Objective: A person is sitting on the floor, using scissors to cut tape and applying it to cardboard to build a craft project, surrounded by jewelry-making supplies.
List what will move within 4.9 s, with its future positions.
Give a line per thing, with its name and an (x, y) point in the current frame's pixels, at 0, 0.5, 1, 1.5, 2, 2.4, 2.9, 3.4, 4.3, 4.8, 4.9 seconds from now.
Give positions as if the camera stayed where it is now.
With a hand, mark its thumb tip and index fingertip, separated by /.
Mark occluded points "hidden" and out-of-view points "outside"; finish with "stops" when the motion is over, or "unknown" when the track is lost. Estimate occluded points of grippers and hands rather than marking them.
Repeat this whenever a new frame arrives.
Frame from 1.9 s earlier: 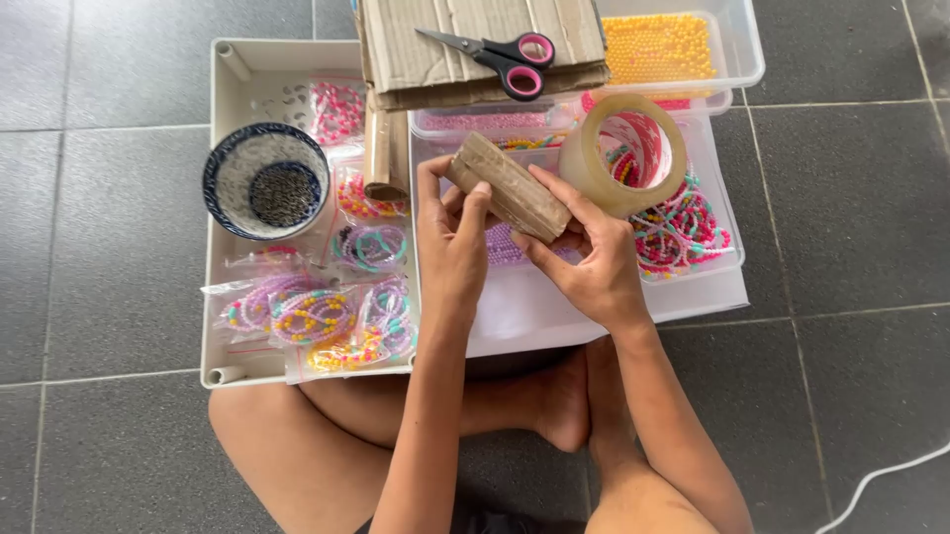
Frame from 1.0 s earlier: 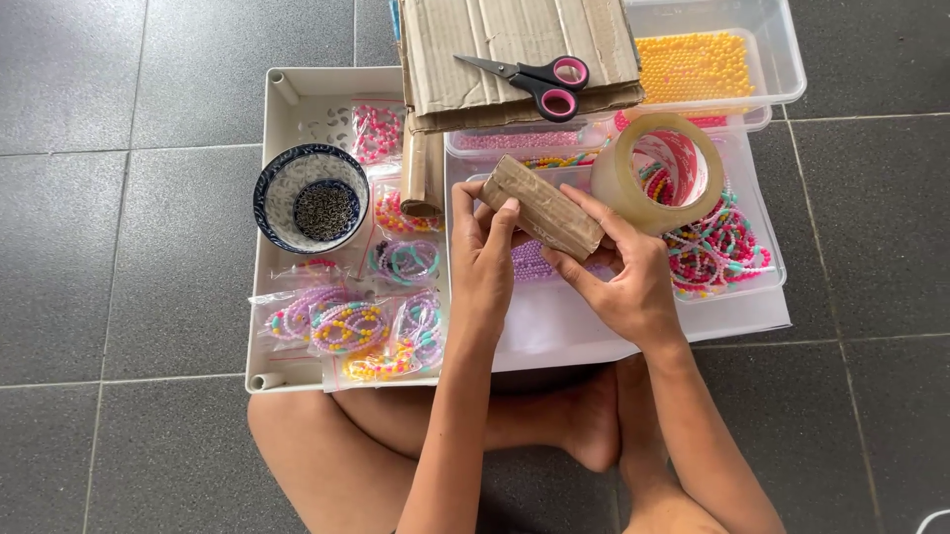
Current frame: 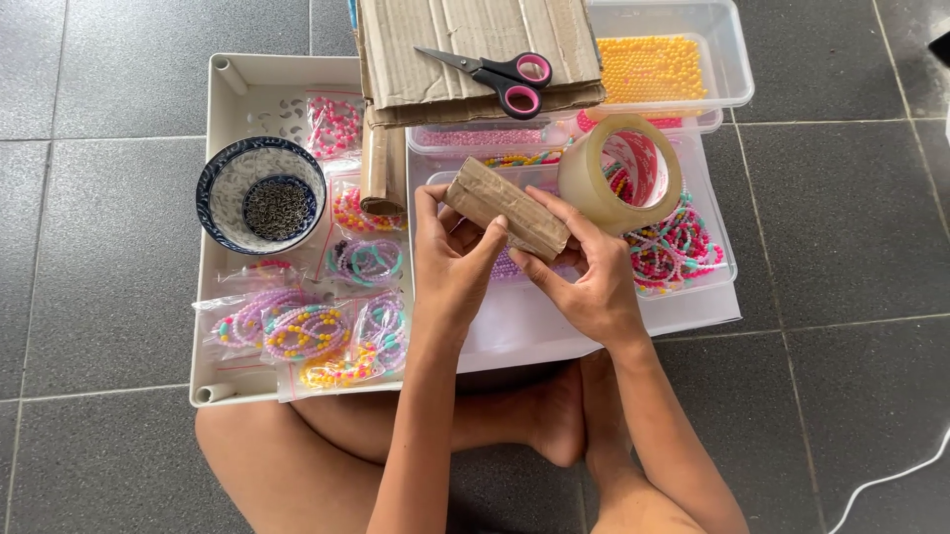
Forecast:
left hand: (504, 223)/(466, 193) (493, 211)/(465, 191) (470, 204)/(466, 193) (486, 208)/(461, 195) (468, 192)/(471, 197) (504, 220)/(469, 188) (487, 207)/(468, 189) (532, 240)/(468, 186) (561, 249)/(468, 171) (556, 246)/(469, 174) (550, 244)/(469, 174)
right hand: (513, 258)/(527, 190) (513, 253)/(529, 187) (513, 253)/(529, 189) (513, 252)/(527, 188) (515, 254)/(529, 190) (516, 250)/(531, 190) (518, 252)/(530, 191) (546, 242)/(534, 193) (565, 262)/(530, 192) stops

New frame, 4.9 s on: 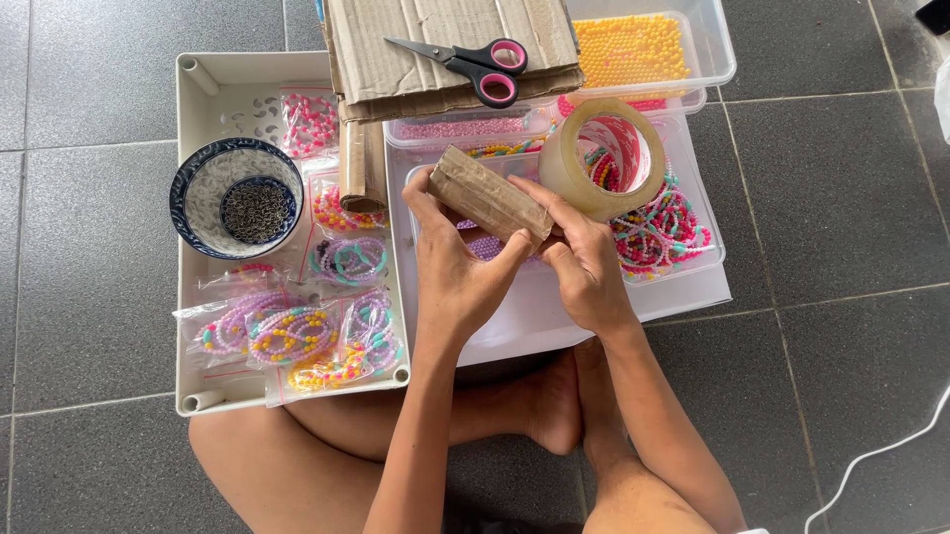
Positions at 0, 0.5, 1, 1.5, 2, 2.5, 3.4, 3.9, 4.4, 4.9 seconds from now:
small rolled cardboard tube: (491, 197) (491, 200) (491, 204) (487, 201) (487, 200) (481, 203) (484, 198) (485, 199) (469, 205) (469, 195)
left hand: (528, 235)/(443, 167) (483, 209)/(439, 171) (453, 193)/(447, 186) (457, 187)/(445, 183) (436, 190)/(440, 166) (433, 188)/(430, 165) (442, 175)/(448, 156) (446, 180)/(445, 161) (460, 194)/(418, 157) (454, 183)/(423, 132)
right hand: (540, 255)/(503, 179) (543, 255)/(508, 181) (545, 252)/(510, 184) (539, 254)/(504, 183) (512, 223)/(502, 186) (508, 224)/(494, 186) (510, 225)/(502, 186) (508, 225)/(505, 184) (488, 229)/(497, 205) (478, 208)/(491, 183)

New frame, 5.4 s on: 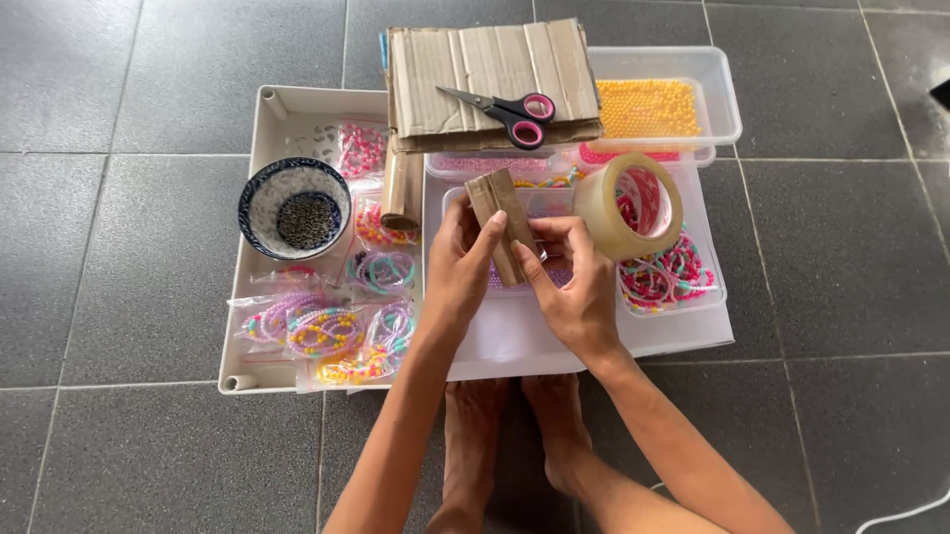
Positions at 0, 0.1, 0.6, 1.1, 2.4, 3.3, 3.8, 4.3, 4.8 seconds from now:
small rolled cardboard tube: (503, 225) (504, 225) (505, 237) (504, 235) (503, 239) (493, 229) (489, 232) (480, 232) (492, 230)
left hand: (503, 214)/(488, 185) (505, 214)/(492, 186) (515, 233)/(495, 206) (508, 232)/(497, 211) (514, 211)/(472, 187) (470, 208)/(454, 162) (497, 217)/(490, 189) (495, 199)/(454, 183) (471, 201)/(465, 171)
right hand: (511, 245)/(530, 228) (515, 245)/(534, 235) (516, 243)/(530, 250) (525, 237)/(547, 224) (528, 246)/(530, 239) (532, 245)/(513, 228) (523, 251)/(506, 227) (512, 264)/(505, 234) (518, 259)/(507, 216)

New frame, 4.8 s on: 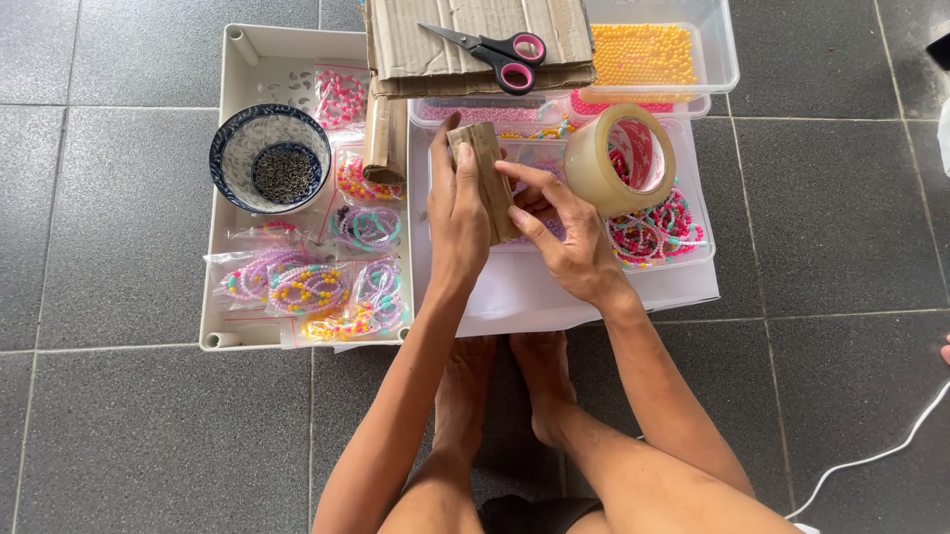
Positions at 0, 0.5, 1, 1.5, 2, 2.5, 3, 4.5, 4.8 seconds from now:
left hand: (461, 149)/(454, 117) (487, 164)/(462, 111) (474, 161)/(472, 114) (483, 180)/(471, 119) (485, 186)/(465, 115) (504, 200)/(461, 115) (495, 198)/(454, 116) (492, 166)/(446, 130) (475, 158)/(447, 132)
right hand: (512, 212)/(500, 166) (512, 206)/(508, 152) (516, 220)/(503, 169) (522, 216)/(508, 168) (490, 250)/(506, 165) (490, 240)/(509, 164) (501, 227)/(514, 168) stops

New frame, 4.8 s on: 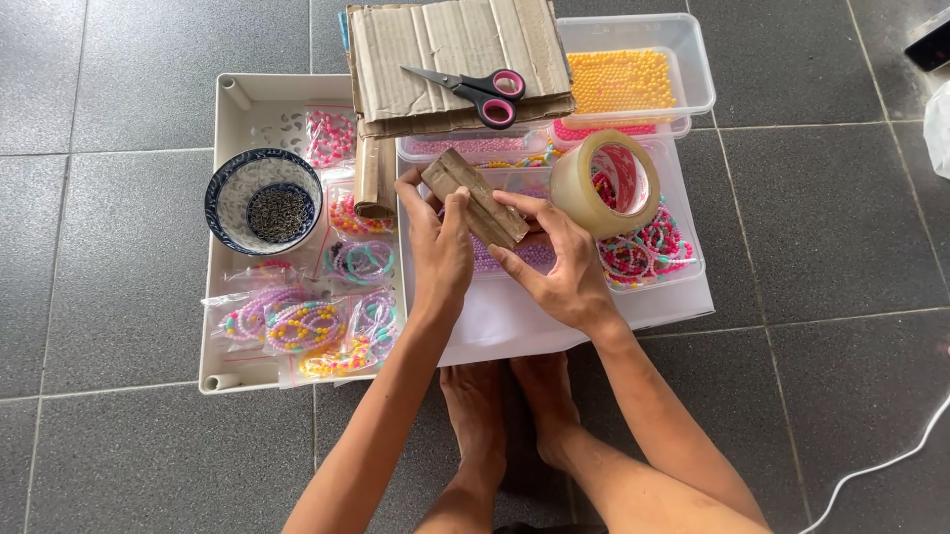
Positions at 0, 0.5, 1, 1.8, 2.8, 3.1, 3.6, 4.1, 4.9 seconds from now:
left hand: (457, 190)/(429, 166) (473, 205)/(432, 155) (478, 207)/(433, 160) (470, 192)/(436, 161) (481, 191)/(431, 147) (490, 203)/(431, 149) (494, 200)/(437, 144) (497, 202)/(444, 142) (467, 182)/(430, 133)

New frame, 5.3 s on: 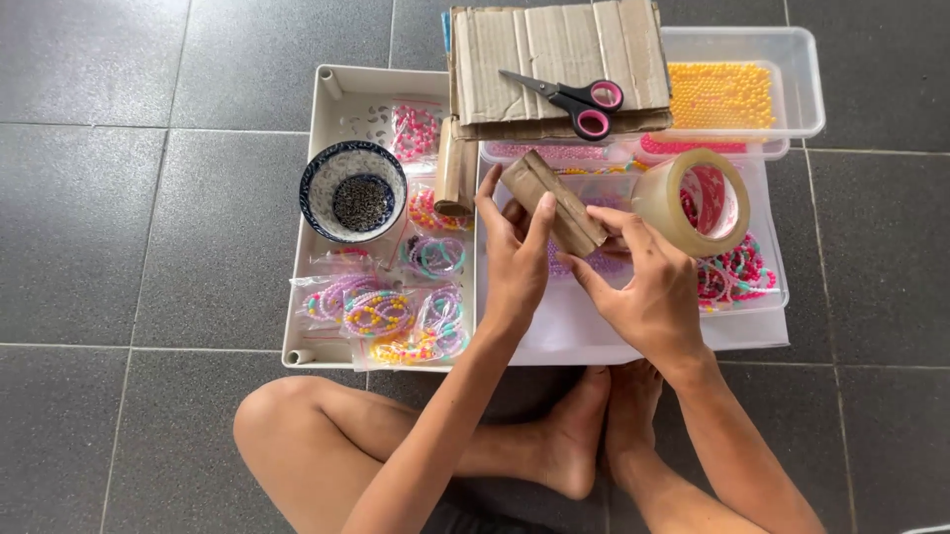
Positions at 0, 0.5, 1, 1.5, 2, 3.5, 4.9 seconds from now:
small rolled cardboard tube: (554, 205) (565, 209) (564, 207) (569, 211) (565, 218) (571, 214) (534, 215)
left hand: (549, 202)/(498, 164) (561, 213)/(524, 170) (564, 210)/(519, 172) (572, 208)/(525, 159) (568, 214)/(528, 154) (573, 222)/(531, 160) (547, 231)/(506, 174)
right hand: (561, 261)/(588, 212) (569, 257)/(600, 210) (571, 257)/(600, 210) (558, 255)/(593, 201) (548, 254)/(586, 196) (564, 251)/(592, 200) (517, 281)/(549, 184)

